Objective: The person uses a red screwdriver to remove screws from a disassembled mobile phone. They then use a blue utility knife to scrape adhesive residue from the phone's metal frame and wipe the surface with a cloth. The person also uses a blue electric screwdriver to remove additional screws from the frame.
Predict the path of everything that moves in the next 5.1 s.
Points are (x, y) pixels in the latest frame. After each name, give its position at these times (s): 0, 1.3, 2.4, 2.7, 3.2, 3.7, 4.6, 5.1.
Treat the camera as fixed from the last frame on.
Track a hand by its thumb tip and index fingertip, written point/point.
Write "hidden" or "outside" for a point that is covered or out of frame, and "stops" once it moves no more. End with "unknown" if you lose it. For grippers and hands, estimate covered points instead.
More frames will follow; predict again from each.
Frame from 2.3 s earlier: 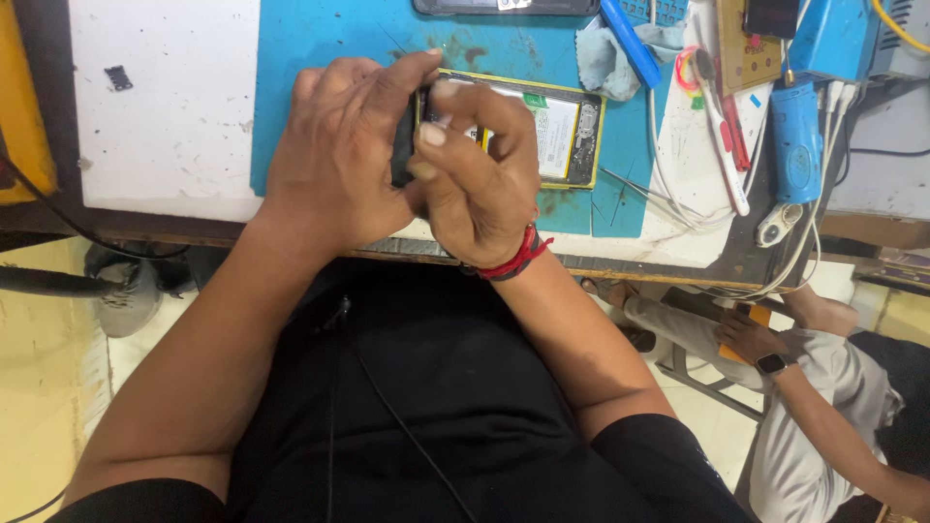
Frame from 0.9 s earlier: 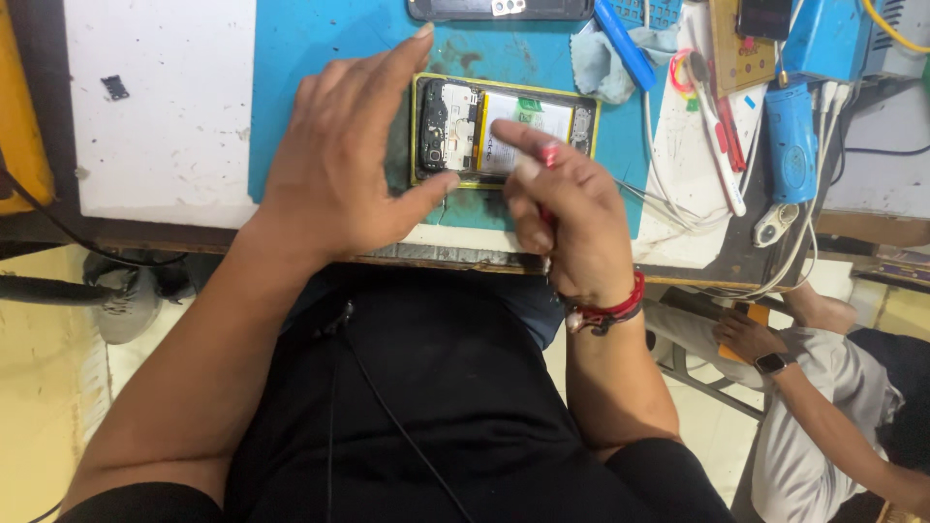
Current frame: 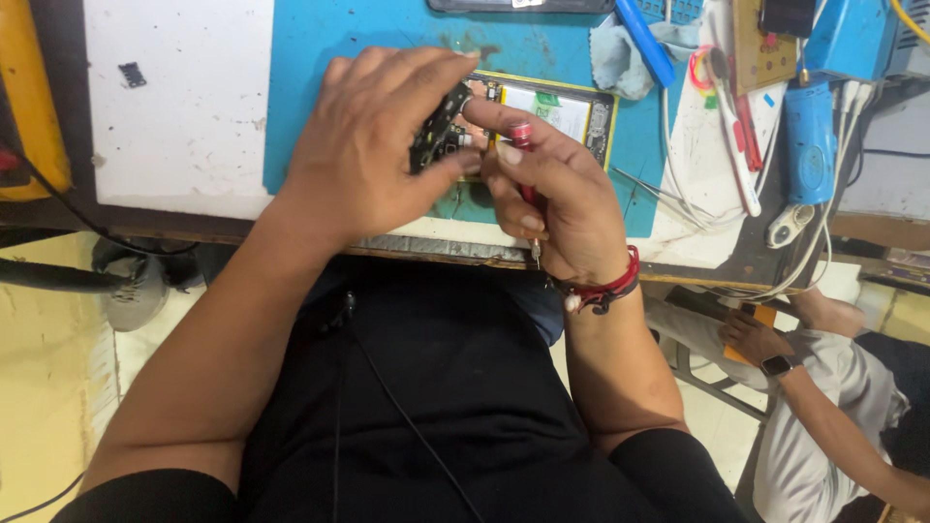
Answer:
red screwdriver: (526, 177) (502, 59) (522, 97) (488, 105) (521, 105) (567, 121) (567, 158) (625, 200)
black and silver motherboard cover: (440, 128) (355, 72) stops
white phone battery with yellow edges: (545, 122) (545, 122) (545, 122) (545, 122) (545, 122) (545, 122) (540, 143) (552, 162)
left hand: (466, 167)/(463, 59) (473, 174)/(456, 39) (480, 175)/(463, 36) (482, 179)/(462, 35) (479, 179)/(459, 41) (485, 190)/(477, 49) (478, 182)/(496, 50) (483, 176)/(494, 60)
right hand: (513, 154)/(478, 114) (477, 94)/(494, 81) (512, 96)/(507, 86) (480, 109)/(488, 88) (513, 112)/(512, 64) (559, 122)/(543, 86) (569, 139)/(563, 91) (635, 139)/(620, 104)

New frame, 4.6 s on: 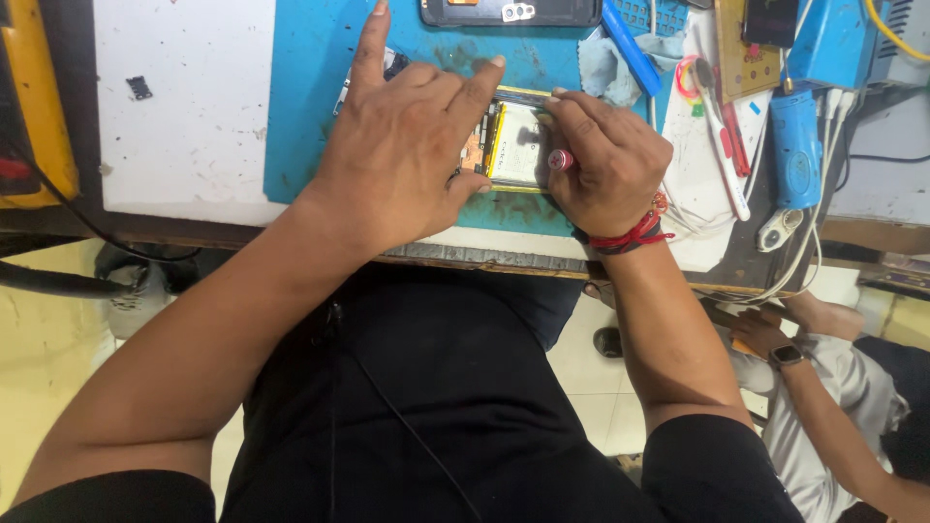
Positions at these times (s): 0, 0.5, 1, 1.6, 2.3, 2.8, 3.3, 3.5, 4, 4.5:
phone body with metal frame: (516, 139) (514, 140) (510, 137) (496, 139) (495, 140) (498, 139) (497, 135) (495, 136) (494, 135) (503, 134)
red screwdriver: (561, 161) (614, 201) (783, 98) (507, 127) (513, 110) (494, 104) (542, 104) (507, 142) (491, 138) (587, 131)
white phone battery with yellow edges: (532, 144) (546, 159) (698, 79) (704, 56) stops
left hand: (475, 184)/(491, 58) (480, 179)/(489, 67) (477, 187)/(479, 44) (476, 194)/(467, 32) stops
right hand: (564, 143)/(556, 97) (624, 141)/(610, 108) (782, 47)/(776, 46) (476, 137)/(486, 108) (488, 138)/(495, 115) (487, 129)/(503, 103) (517, 104)/(519, 92) (496, 136)/(489, 116) (501, 130)/(464, 84) (569, 114)/(570, 104)

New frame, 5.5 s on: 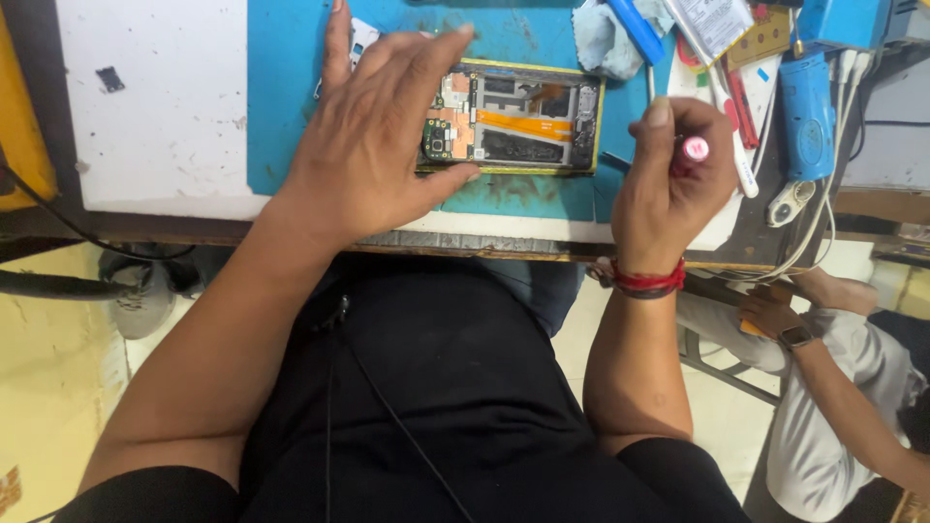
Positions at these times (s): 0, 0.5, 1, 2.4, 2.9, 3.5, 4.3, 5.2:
phone body with metal frame: (506, 116) (516, 97) (499, 134) stops
red screwdriver: (693, 153) (621, 194) (673, 124) (681, 107) stops
phone display panel: hidden (516, 97) (506, 135) (494, 129) stops
red utility knife: (740, 105) (740, 105) (740, 105) (676, 151) (584, 207) (583, 225) (769, 79) (763, 106)
blue utility knife: (635, 25) (635, 25) (635, 25) (635, 25) (635, 25) (635, 25) (635, 25) (612, 204)
left hand: (471, 171)/(459, 35) (547, 196)/(542, 34) (539, 206)/(564, 55) (553, 238)/(559, 166) (525, 207)/(530, 181) (523, 209)/(531, 182) (484, 177)/(492, 157) (534, 190)/(540, 177)
right hand: (659, 106)/(658, 111) (588, 162)/(607, 158) (643, 125)/(666, 96) (658, 202)/(630, 189) (578, 214)/(558, 183) (560, 226)/(560, 207) (645, 49)/(665, 22) (606, 212)/(593, 184)

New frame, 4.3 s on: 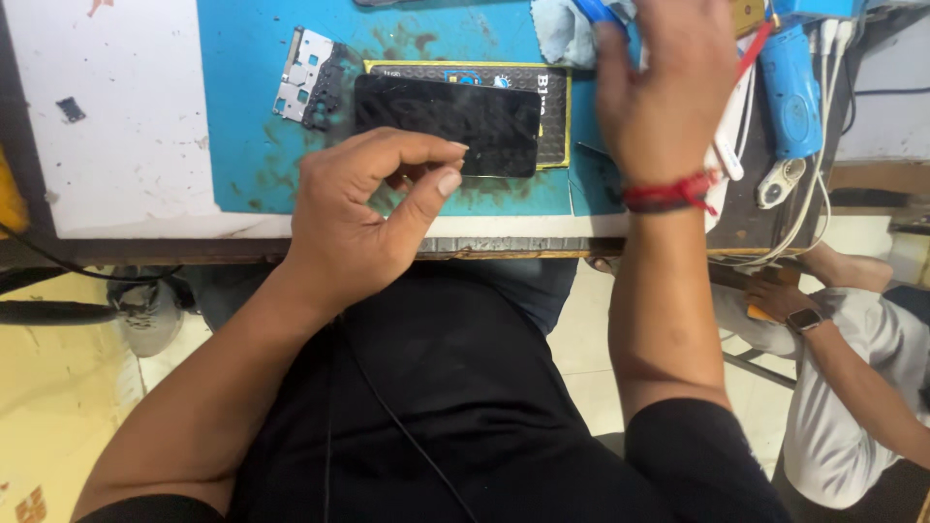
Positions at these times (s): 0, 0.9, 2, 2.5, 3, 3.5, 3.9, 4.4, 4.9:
phone body with metal frame: (446, 128) (446, 128) (463, 131) (458, 135) (512, 120) (497, 112) (504, 97) (552, 77) (494, 96)
phone display panel: (446, 126) (446, 126) (471, 131) (467, 135) (527, 135) (522, 145) (513, 128) (510, 168) (485, 248)
red utility knife: (753, 52) (744, 88) stops
blue utility knife: (599, 15) (605, 189) (617, 157) (634, 138) (720, 218) (709, 201) (730, 227) (740, 160) (675, 150)
left hand: (448, 175)/(455, 154) (501, 185)/(508, 172) (493, 187)/(494, 59) (490, 191)/(499, 73) (540, 166)/(539, 105) (542, 178)/(518, 113) (543, 159)/(508, 103) (511, 180)/(498, 192) (477, 293)/(477, 289)
right hand: (620, 30)/outside (581, 204)/(570, 176) (574, 116)/(586, 108) (584, 114)/(584, 105) (625, 164)/(644, 156) (620, 173)/(623, 168) (638, 179)/(650, 160) (667, 133)/(662, 122) (619, 129)/(613, 123)

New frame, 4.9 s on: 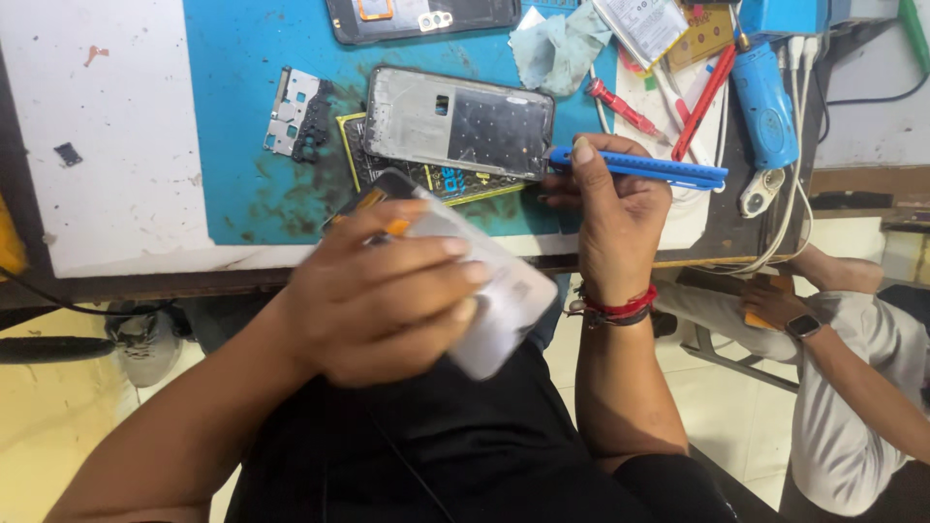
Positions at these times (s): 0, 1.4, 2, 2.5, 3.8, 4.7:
phone body with metal frame: (459, 123) (480, 82) (339, 93) (283, 99) (263, 98) (281, 104)
phone display panel: (453, 273) (68, 74) stops
blue utility knife: (638, 166) (601, 60) stops
blue electric screwdriver: (764, 108) (786, 125) (598, 242) (506, 271) (457, 301) (431, 287)
left hand: (449, 317)/(446, 314) (479, 116)/(467, 79) (188, 36)/(355, 24) (127, 72)/(305, 42) (45, 121)/(283, 45) (102, 95)/(297, 22)
right hand: (583, 148)/(578, 142) (769, 150)/(806, 112) (580, 257)/(615, 215) (491, 275)/(519, 238) (449, 317)/(468, 270) (426, 306)/(446, 256)

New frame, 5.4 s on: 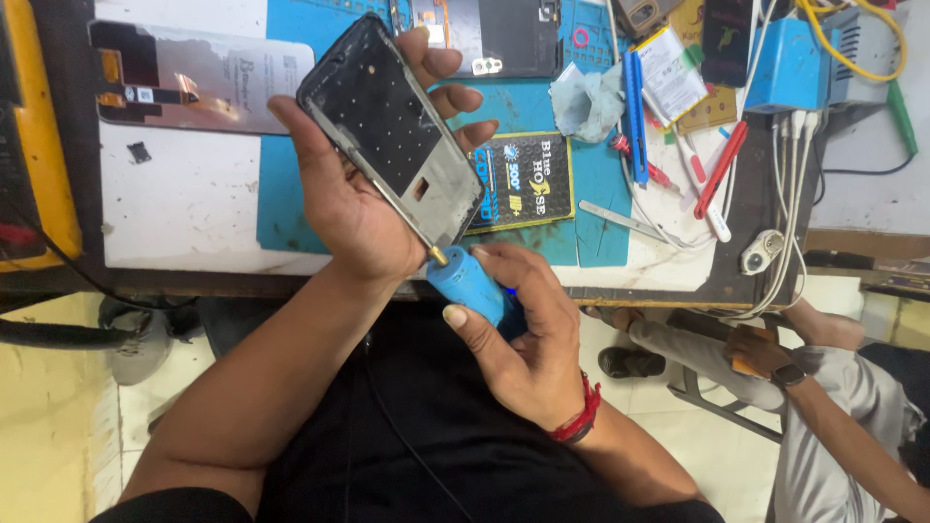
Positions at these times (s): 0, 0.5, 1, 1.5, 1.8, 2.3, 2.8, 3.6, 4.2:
phone body with metal frame: (392, 134) (409, 136) (381, 131) (337, 130) (332, 134) (331, 136) (330, 138) (332, 132) (347, 131)
blue electric screwdriver: (472, 288) (463, 279) (470, 289) (526, 285) (518, 295) (519, 294) (514, 297) (505, 306) (515, 299)
left hand: (270, 115)/(414, 71) (293, 127)/(436, 80) (250, 132)/(405, 81) (177, 100)/(367, 78) (189, 111)/(360, 78) (203, 114)/(358, 87) (202, 116)/(354, 90) (208, 115)/(348, 86) (199, 99)/(361, 46)
right hand: (451, 309)/(477, 258) (443, 304)/(470, 252) (451, 313)/(479, 262) (509, 294)/(541, 261) (500, 301)/(530, 268) (501, 301)/(530, 269) (497, 307)/(523, 274) (488, 318)/(516, 279) (500, 309)/(528, 275)

